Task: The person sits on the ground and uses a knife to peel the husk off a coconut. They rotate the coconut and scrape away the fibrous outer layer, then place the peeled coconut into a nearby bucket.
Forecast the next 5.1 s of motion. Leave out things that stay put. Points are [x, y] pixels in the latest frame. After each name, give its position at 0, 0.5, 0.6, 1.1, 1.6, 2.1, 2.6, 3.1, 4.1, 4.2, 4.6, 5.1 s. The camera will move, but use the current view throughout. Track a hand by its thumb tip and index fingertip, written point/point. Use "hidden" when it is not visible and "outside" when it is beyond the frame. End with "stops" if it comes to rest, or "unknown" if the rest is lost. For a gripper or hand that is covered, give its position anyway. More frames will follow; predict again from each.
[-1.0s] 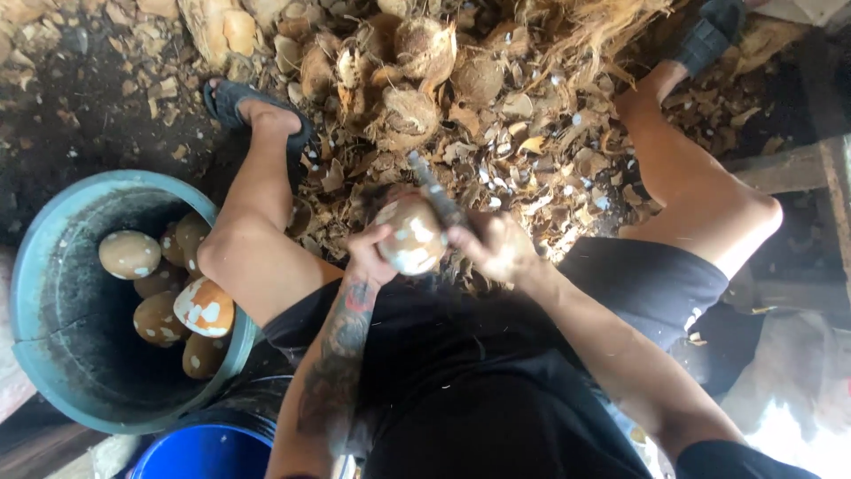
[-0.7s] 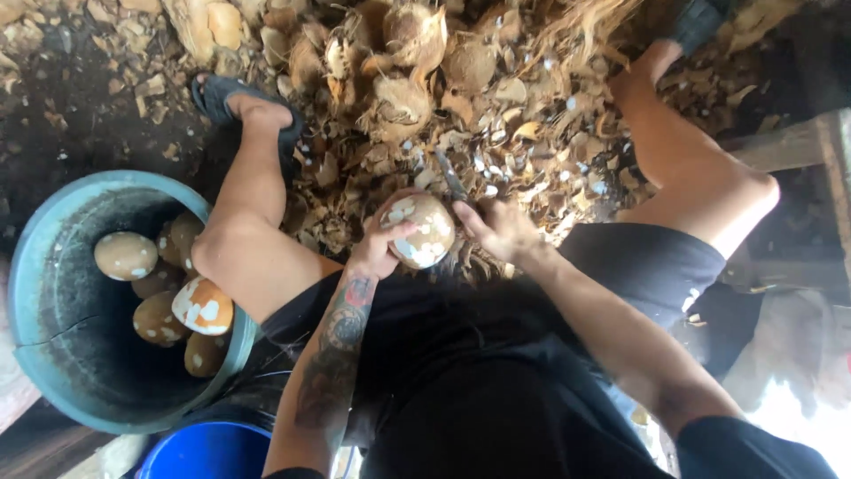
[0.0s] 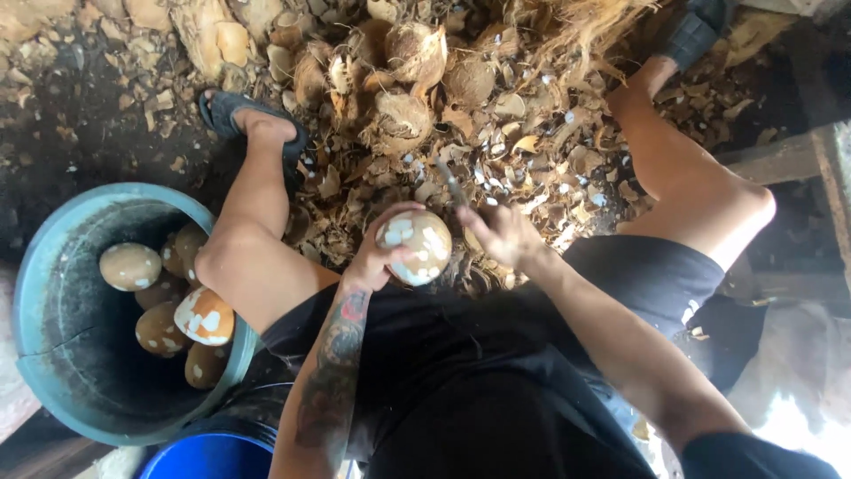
peeled brown coconut with white spots: [415, 246] [408, 236] [406, 248] [410, 231] [407, 236] [394, 213] [396, 219] [394, 220] [385, 216] [386, 217] [384, 210] [172, 223]
curved dark knife: [455, 190] [429, 233] [458, 207] [425, 236] [450, 197] [431, 232] [433, 211] [466, 187] [442, 219] [443, 217] [447, 228] [447, 228]
left hand: [416, 256]/[421, 201] [416, 249]/[415, 204] [407, 257]/[414, 203] [394, 204]/[405, 201] [381, 210]/[398, 197] [361, 195]/[387, 186] [374, 194]/[394, 200] [361, 197]/[383, 193] [358, 195]/[370, 197] [359, 196]/[370, 198] [346, 194]/[363, 197] [78, 285]/[125, 226]
right hand: [460, 222]/[480, 246] [441, 258]/[459, 263] [452, 212]/[463, 253] [435, 268]/[454, 255] [451, 229]/[467, 252] [440, 273]/[459, 252] [434, 234]/[460, 252] [453, 197]/[462, 231] [436, 210]/[466, 235] [446, 204]/[470, 229] [414, 182]/[427, 174] [171, 249]/[139, 187]

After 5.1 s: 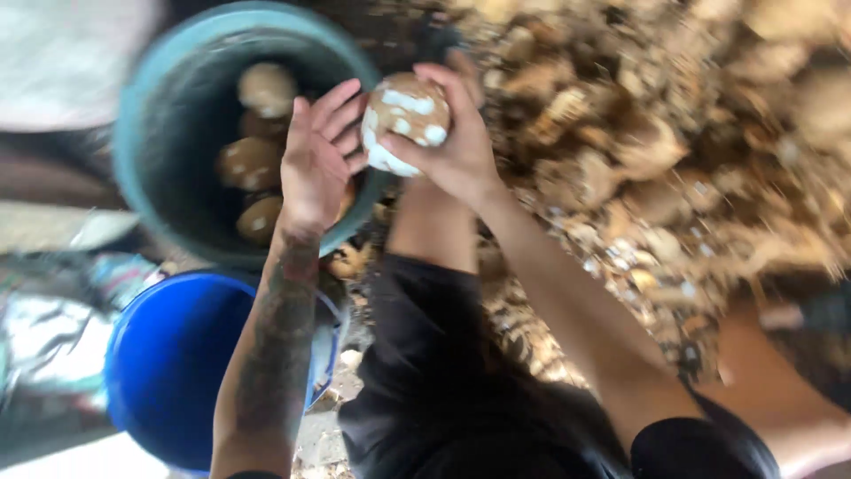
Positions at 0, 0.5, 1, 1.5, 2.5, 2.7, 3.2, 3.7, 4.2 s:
peeled brown coconut with white spots: [406, 122] [348, 104] [335, 93] [309, 80] stops
curved dark knife: [551, 296] [551, 296] [551, 296] [551, 296] [556, 290] [577, 293] [771, 288] [791, 299] outside
peeled orange and white coconut: [342, 202] [339, 193] [299, 134] [292, 121] [298, 130] stops
fibrous brown coconut: [577, 180] [577, 180] [577, 180] [577, 180] [577, 180] [577, 180] [590, 199] [587, 206] [548, 212]
left hand: [302, 106]/[360, 87] [369, 214]/[336, 168] [291, 131]/[274, 136] [296, 107]/[304, 101] [498, 197]/[491, 192] [535, 172]/[527, 166] [606, 185]/[580, 184] [592, 236]/[589, 193] [528, 180]/[544, 185]
right hand: [388, 142]/[417, 77] [356, 133]/[325, 99] [353, 119]/[316, 80] [403, 68]/[399, 27] [550, 334]/[548, 306] [571, 329]/[571, 316] [680, 319]/[671, 323] [684, 318]/[676, 321] [709, 299]/[701, 317]

